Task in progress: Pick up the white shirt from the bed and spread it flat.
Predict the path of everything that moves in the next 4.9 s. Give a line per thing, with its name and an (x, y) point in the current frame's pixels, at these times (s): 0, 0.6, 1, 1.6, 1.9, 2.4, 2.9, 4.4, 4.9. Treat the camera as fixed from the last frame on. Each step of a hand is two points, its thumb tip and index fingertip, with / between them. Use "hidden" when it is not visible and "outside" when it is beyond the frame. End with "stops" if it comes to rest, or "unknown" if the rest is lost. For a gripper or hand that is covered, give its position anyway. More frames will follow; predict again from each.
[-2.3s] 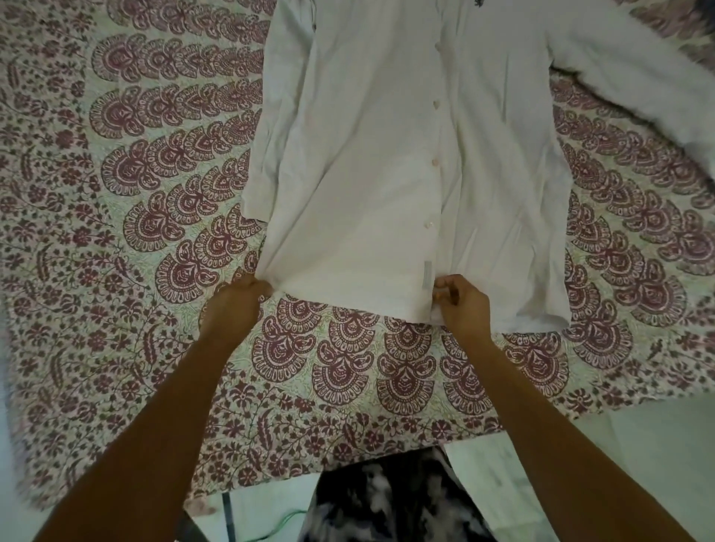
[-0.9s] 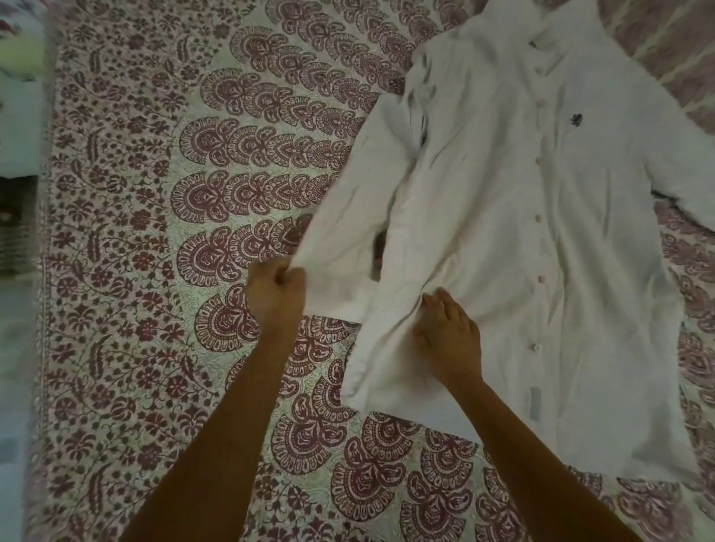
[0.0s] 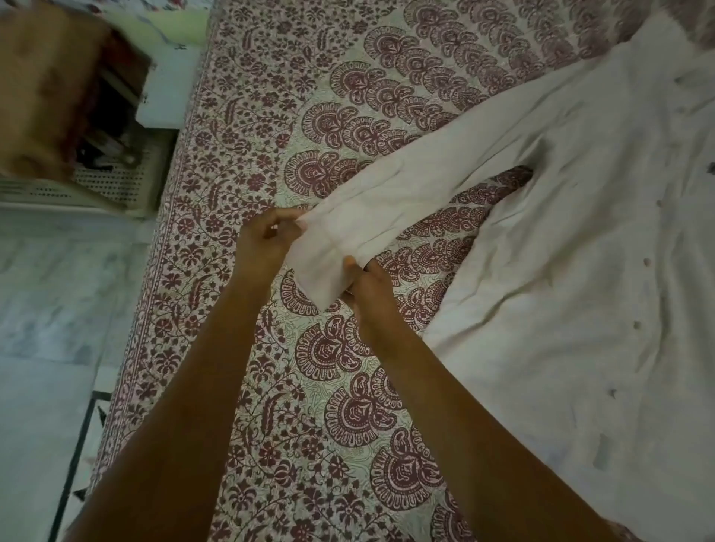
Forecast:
white button-up shirt: (620, 291) (600, 283) (599, 278) (626, 287) (628, 280) (622, 289) (616, 278) (603, 283) (596, 284)
left hand: (301, 221)/(305, 213) (276, 212)/(280, 210) (228, 179)/(229, 184) (256, 194)/(240, 180) (337, 226)/(332, 200) (340, 231)/(330, 202) (439, 369)/(419, 337) (421, 423)/(397, 425) (405, 424)/(384, 414)
right hand: (344, 260)/(338, 251) (320, 251)/(317, 243) (287, 229)/(287, 236) (402, 259)/(392, 254) (429, 271)/(460, 254) (431, 306)/(428, 276) (588, 436)/(592, 419) outside outside

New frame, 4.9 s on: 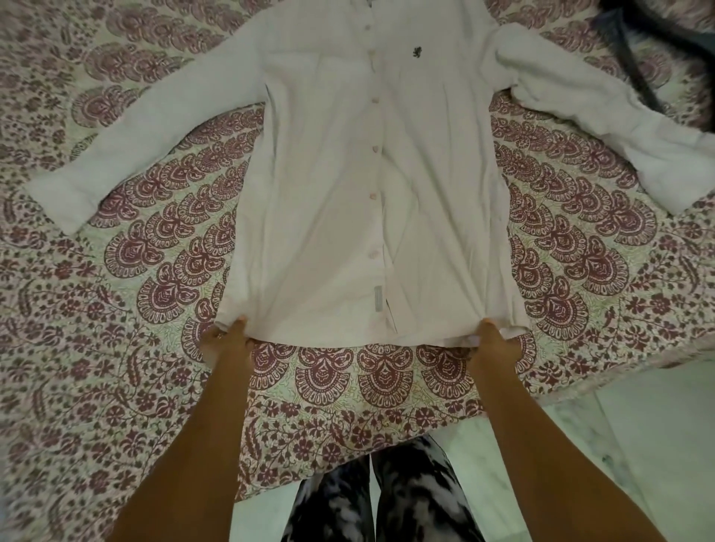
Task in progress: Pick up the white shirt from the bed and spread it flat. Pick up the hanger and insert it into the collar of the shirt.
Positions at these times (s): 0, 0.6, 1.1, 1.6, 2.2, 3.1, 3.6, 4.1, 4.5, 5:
white button-up shirt: (374, 156) (369, 199) stops
dark plastic hanger: (668, 39) (668, 39) (668, 39) (668, 39) (647, 89) (600, 72) (484, 30) (304, 53) (265, 42) (256, 29)
left hand: (247, 319)/(235, 323) (285, 285)/(267, 257) (447, 163)/(451, 107) outside/(708, 22) outside outside outside outside outside outside
right hand: (479, 322)/(488, 332) (472, 289)/(492, 283) (614, 164)/(657, 137) outside outside outside (677, 21)/outside (452, 4)/outside (401, 41)/(413, 25) (395, 24)/(390, 24)

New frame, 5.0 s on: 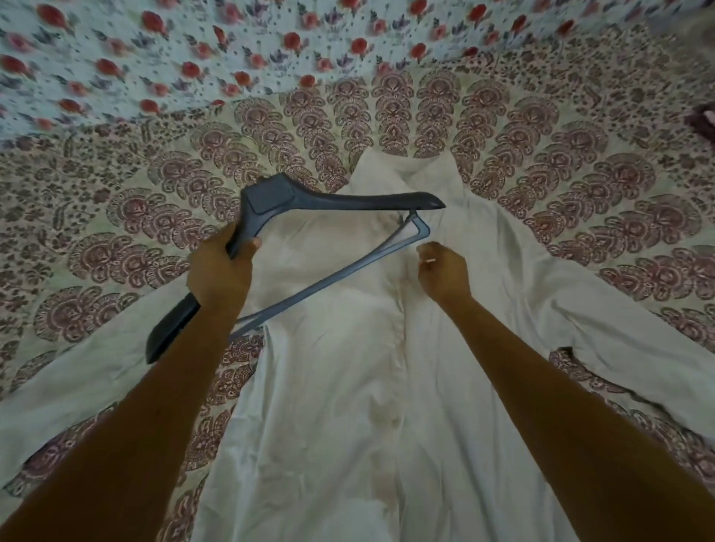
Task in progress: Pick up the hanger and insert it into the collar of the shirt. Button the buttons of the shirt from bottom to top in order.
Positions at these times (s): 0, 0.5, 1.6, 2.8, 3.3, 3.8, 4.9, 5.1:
white button-up shirt: (391, 369) (399, 360) (402, 372) (408, 381) (412, 373) (399, 371) (401, 366) (390, 374)
dark plastic hanger: (274, 201) (258, 205) (317, 190) (419, 170) (427, 162) (424, 173) (410, 252) (410, 252)
left hand: (257, 237)/(236, 224) (247, 238)/(231, 231) (301, 217)/(293, 216) (404, 252)/(396, 260) unknown
right hand: (430, 263)/(423, 254) (410, 232)/(419, 231) (449, 191)/(451, 193) (467, 196)/(470, 186) (474, 193)/(477, 176) (474, 202)/(478, 201) (421, 251)/(435, 238) (403, 309)/(428, 296)

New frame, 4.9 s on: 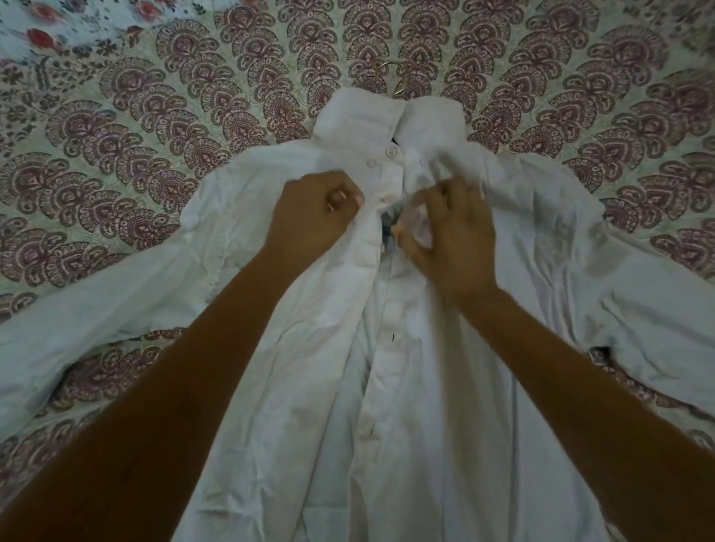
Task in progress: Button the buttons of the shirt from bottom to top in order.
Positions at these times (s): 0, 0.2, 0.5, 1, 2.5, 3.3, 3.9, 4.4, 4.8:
white button-up shirt: (391, 358) (381, 371) (385, 389) (380, 440) outside outside outside outside outside
left hand: (358, 197)/(361, 204) (377, 310)/(359, 297) (342, 287)/(345, 295) (319, 535)/outside outside outside outside outside outside
right hand: (400, 224)/(421, 204) (381, 302)/(414, 282) (388, 288)/(388, 293) outside/(360, 520) outside outside outside outside outside

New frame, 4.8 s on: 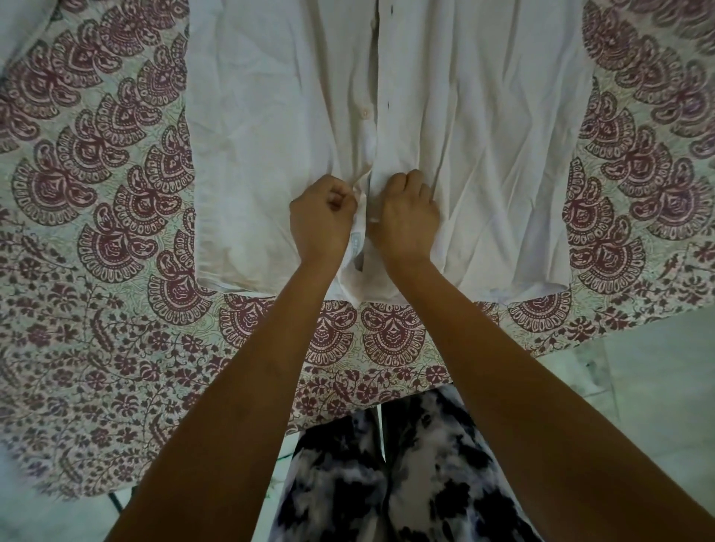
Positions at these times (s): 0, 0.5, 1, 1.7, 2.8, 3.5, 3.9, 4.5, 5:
white button-up shirt: (385, 101) (386, 102) (386, 99) (389, 107) (387, 108) (390, 110) (388, 116) stops
left hand: (352, 189)/(349, 196) (347, 193)/(344, 198) (372, 190)/(381, 191) (378, 196)/(381, 200) (380, 197)/(391, 203) (388, 194)/(391, 198) (386, 197)/(387, 198) (376, 199)/(378, 191) (373, 196)/(371, 193)
right hand: (366, 227)/(388, 212) (386, 190)/(391, 192) (402, 207)/(395, 198) (411, 213)/(404, 197) (406, 211)/(396, 208) (389, 198)/(393, 199) (389, 196)/(389, 195) (382, 198)/(384, 205) (386, 204)/(384, 206)

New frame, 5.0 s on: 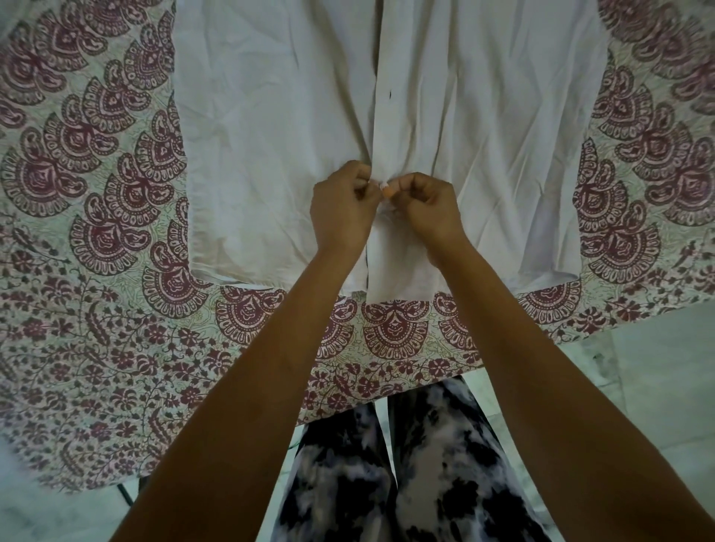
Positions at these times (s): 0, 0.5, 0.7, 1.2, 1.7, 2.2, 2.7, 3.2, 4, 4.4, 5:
white button-up shirt: (388, 95) (387, 29) (386, 9) (393, 11) (390, 15) (392, 14) (393, 12) (395, 16) (392, 18) (390, 23) (390, 27)
left hand: (372, 181)/(370, 178) (362, 154)/(351, 149) (354, 104)/(365, 91) (391, 90)/(397, 88) (392, 78)/(400, 85) (397, 87)/(401, 90) (393, 95)/(387, 117) (381, 108)/(390, 114) (386, 91)/(390, 97) (390, 88)/(394, 101) (378, 86)/(374, 101)
right hand: (386, 190)/(384, 192) (407, 143)/(408, 139) (362, 134)/(397, 93) (425, 101)/(416, 99) (418, 104)/(410, 100) (417, 103)/(409, 95) (419, 94)/(402, 100) (401, 98)/(406, 96) (400, 96)/(392, 98) (408, 92)/(401, 95) (392, 94)/(395, 98)

